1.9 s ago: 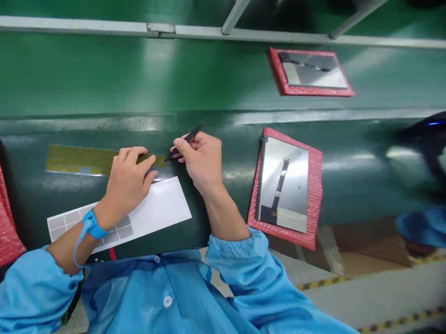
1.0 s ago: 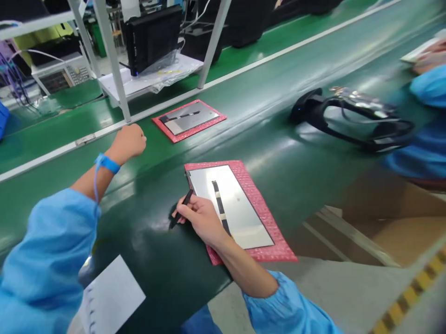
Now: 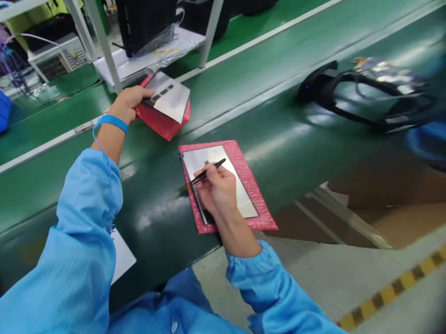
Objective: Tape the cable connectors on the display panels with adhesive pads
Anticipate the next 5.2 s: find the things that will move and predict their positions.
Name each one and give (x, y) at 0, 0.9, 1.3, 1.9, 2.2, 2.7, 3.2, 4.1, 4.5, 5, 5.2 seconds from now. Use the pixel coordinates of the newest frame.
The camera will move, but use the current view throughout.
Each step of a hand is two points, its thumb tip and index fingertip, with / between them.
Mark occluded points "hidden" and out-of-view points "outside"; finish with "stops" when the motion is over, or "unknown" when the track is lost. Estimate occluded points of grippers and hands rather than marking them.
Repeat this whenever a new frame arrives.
black tweezers: (208, 172) (182, 237) (179, 233) (178, 233) (180, 232) (189, 229) (192, 229) (89, 285) (89, 280) (117, 259) (169, 235)
display panel on pink bubble wrap: (166, 102) (158, 222) (160, 216) (163, 219) stops
small yellow tape piece: (183, 190) (163, 255) (168, 257) (170, 257) (171, 256) (176, 253) (177, 257) (177, 263) stops
gray adhesive pad: hidden hidden hidden hidden hidden hidden hidden (95, 301) (95, 299) (119, 279) (171, 254)
left hand: (154, 91)/(156, 97) (153, 268)/(148, 254) (169, 274)/(160, 248) (170, 273)/(166, 249) (171, 274)/(170, 252) (171, 274)/(172, 257) (171, 273)/(176, 253) (101, 311)/(89, 284) (99, 312)/(89, 283) (95, 309)/(84, 280) (110, 301)/(100, 279)
right hand: (207, 165)/(205, 171) (173, 233)/(179, 231) (167, 229)/(177, 230) (163, 231)/(179, 232) (163, 230)/(180, 231) (176, 224)/(187, 229) (179, 222)/(190, 225) (75, 288)/(91, 283) (75, 288)/(93, 277) (101, 261)/(123, 247) (154, 234)/(171, 226)

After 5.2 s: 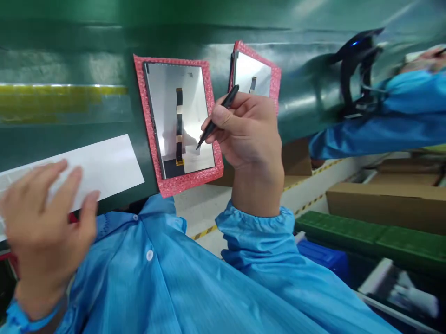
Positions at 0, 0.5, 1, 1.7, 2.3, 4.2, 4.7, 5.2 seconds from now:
black tweezers: (217, 117) (206, 131) (206, 129) (207, 129) (206, 130) hidden hidden (284, 104)
display panel on pink bubble wrap: (178, 121) (178, 121) (178, 121) (178, 121) (178, 121) (178, 138) hidden hidden
display panel on pink bubble wrap: (254, 82) (254, 82) (254, 82) (254, 82) (254, 82) (254, 82) (254, 82) (264, 94)
gray adhesive pad: (192, 152) (183, 164) (182, 163) (181, 164) (179, 164) hidden outside hidden
left hand: (97, 199)/(90, 167) (171, 176)/(174, 161) (172, 178)/(173, 161) (177, 180)/(182, 165) (173, 178)/(180, 162) (167, 134)/(167, 150) unknown
right hand: (207, 105)/(211, 114) (190, 124)/(198, 131) (189, 124)/(198, 132) (189, 125)/(198, 133) (190, 128)/(201, 133) (192, 138)/(202, 149) unknown

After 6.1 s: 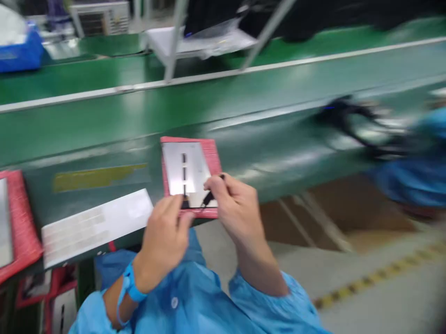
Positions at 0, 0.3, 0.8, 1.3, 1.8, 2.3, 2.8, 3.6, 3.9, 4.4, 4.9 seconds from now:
black tweezers: (211, 193) (154, 209) (139, 166) (139, 166) (163, 159) (210, 176) (212, 175) (214, 174) (214, 174) (222, 175) (217, 184)
small yellow tape piece: hidden hidden (126, 181) (128, 182) (146, 179) (193, 196) (193, 197) (194, 196) (195, 197) (190, 198) (190, 203)
left hand: (183, 211)/(185, 201) (154, 229)/(159, 235) (120, 187)/(122, 181) (122, 188)/(124, 182) (120, 185)/(120, 178) (184, 209)/(184, 198) (184, 213)/(188, 196) (184, 213)/(187, 197) (184, 212)/(192, 196) (186, 212)/(200, 197) (144, 232)/(148, 218)
right hand: (204, 176)/(201, 194) (143, 215)/(145, 218) (130, 159)/(135, 164) (132, 159)/(136, 165) (155, 149)/(157, 160) (201, 167)/(204, 179) (202, 171)/(200, 177) (203, 171)/(204, 177) (202, 172)/(202, 177) (213, 169)/(214, 178) (209, 176)/(213, 187)

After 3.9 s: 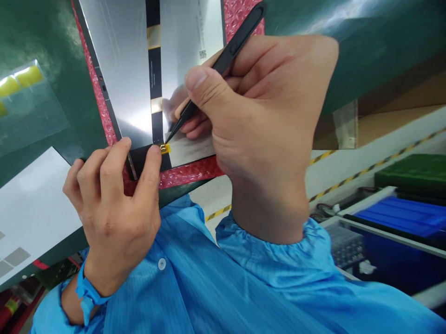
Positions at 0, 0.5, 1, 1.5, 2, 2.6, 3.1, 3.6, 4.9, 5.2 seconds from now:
black tweezers: (215, 73) (241, 70) (219, 107) outside outside (79, 139) (202, 86) (197, 88) (197, 86) (200, 86)
small yellow tape piece: (164, 148) (157, 150) (157, 162) (157, 162) (157, 162) (157, 162) (157, 162) hidden hidden hidden
gray adhesive pad: hidden hidden hidden (20, 240) (30, 244) (81, 205) (164, 150) (160, 153) stops
left hand: (147, 181)/(157, 150) (151, 180)/(174, 146) (68, 260)/(64, 235) (41, 253)/(4, 239) (58, 252)/(21, 235) (17, 254)/outside (137, 177)/(141, 156) (141, 179)/(140, 157) (141, 180)/(153, 157) (142, 180)/(150, 156)
right hand: (179, 74)/(178, 93) (213, 52)/(214, 89) (199, 84)/(207, 117) outside outside unknown

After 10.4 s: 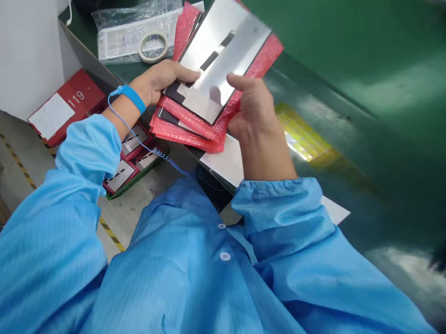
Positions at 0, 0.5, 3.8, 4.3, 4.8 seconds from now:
display panel on pink bubble wrap: (220, 60) (193, 82) (130, 125) stops
stack of bubble-wrapped display panels: (190, 116) (155, 117) (130, 127) stops
left hand: (195, 81)/(197, 83) (141, 108)/(150, 83) unknown
right hand: (223, 76)/(223, 72) (177, 113)/(176, 107) (153, 126)/(145, 92) (153, 124)/(144, 91) (153, 121)/(143, 94)

